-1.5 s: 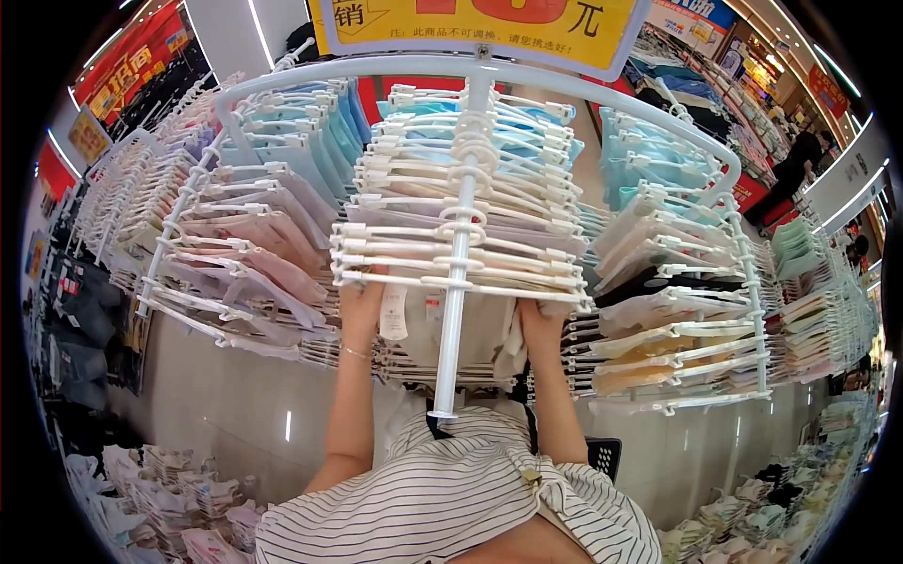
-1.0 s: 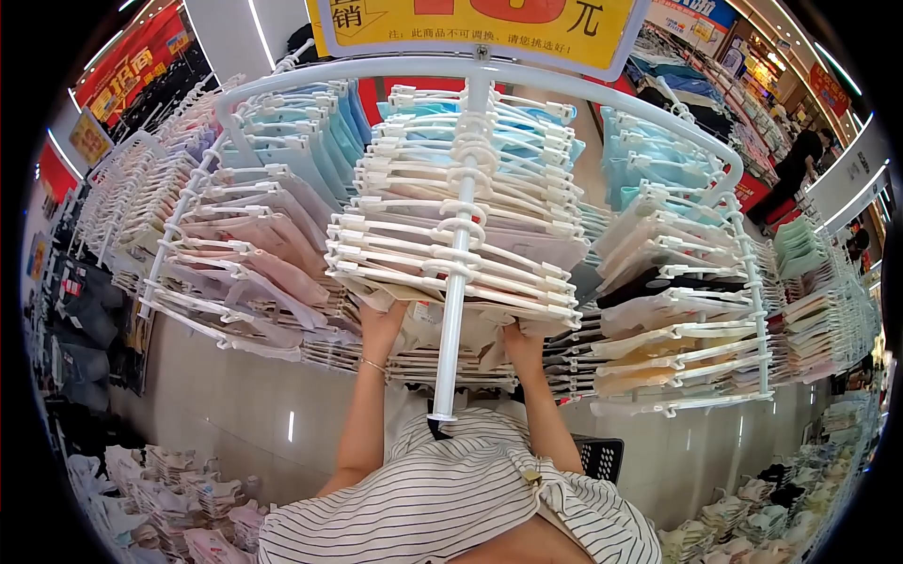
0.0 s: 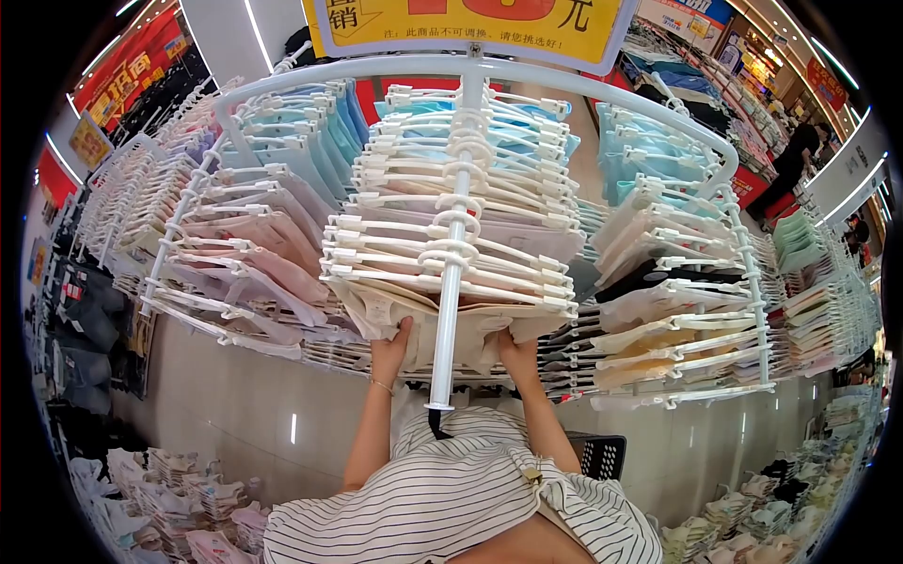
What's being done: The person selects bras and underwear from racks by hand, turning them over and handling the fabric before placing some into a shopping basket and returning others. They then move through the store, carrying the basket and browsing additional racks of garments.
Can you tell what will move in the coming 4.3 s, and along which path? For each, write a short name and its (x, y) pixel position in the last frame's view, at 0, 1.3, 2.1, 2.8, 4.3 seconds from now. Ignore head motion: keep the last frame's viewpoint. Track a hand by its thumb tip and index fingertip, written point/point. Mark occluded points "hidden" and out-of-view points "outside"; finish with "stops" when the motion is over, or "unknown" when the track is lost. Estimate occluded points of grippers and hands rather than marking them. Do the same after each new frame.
left hand: (409, 324)/(398, 314) (438, 347)/(436, 347) (437, 354)/(432, 346) (436, 354)/(434, 344) (469, 377)/(454, 349)
right hand: (500, 325)/(501, 312) (472, 347)/(477, 330) (473, 346)/(477, 331) (473, 348)/(479, 329) (471, 356)/(475, 336)

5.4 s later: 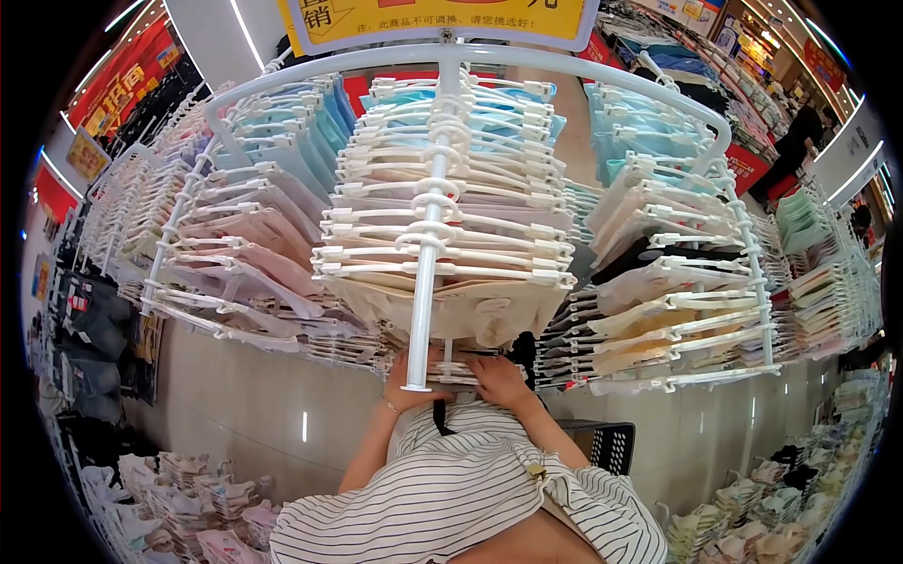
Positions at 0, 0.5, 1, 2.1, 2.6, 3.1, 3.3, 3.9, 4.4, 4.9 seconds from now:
black shopping basket with orange handle: (602, 444) (602, 444) (602, 444) (602, 444) (602, 444) (602, 444) (602, 444) (602, 444) (582, 536) (554, 553)
left hand: (446, 385)/(437, 352) (422, 376)/(414, 356) (425, 373)/(424, 340) (419, 362)/(416, 337) (422, 369)/(424, 349) (427, 362)/(426, 346) (431, 361)/(429, 344) (427, 358)/(429, 339) (440, 425)/(440, 402) (510, 519)/(525, 522)
right hand: (481, 385)/(470, 362) (480, 375)/(467, 354) (478, 373)/(465, 339) (472, 384)/(467, 338) (473, 366)/(465, 344) (470, 369)/(466, 344) (466, 372)/(463, 346) (476, 405)/(488, 380) (511, 528)/(527, 524) (511, 522)/(518, 522)

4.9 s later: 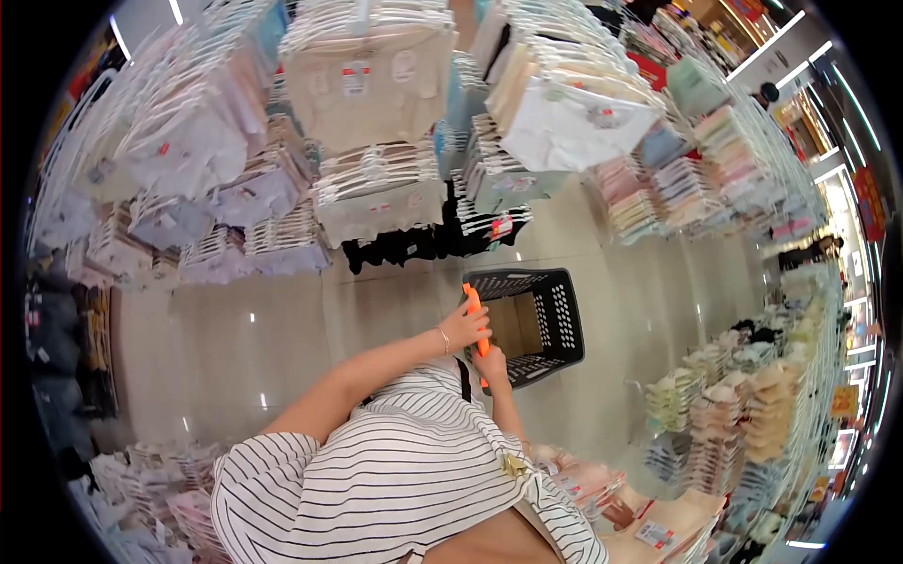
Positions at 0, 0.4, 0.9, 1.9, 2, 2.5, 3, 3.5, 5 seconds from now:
black shopping basket with orange handle: (525, 324) (448, 334) (345, 342) (201, 405) (195, 405) (161, 380) (133, 363) (105, 376) (59, 332)
left hand: (469, 334)/(485, 332) (421, 360)/(425, 352) (370, 380)/(366, 372) (284, 430)/(279, 427) (274, 431)/(273, 430) (251, 407)/(250, 405) (211, 365)/(208, 368) (158, 357)/(159, 363) (96, 357)/(94, 358)
right hand: (472, 350)/(481, 353) (439, 383)/(450, 382) (407, 395)/(417, 388) (288, 415)/(289, 409) (286, 416)/(286, 408) (250, 386)/(249, 381) (204, 341)/(204, 340) (157, 335)/(156, 338) (94, 343)/(95, 340)

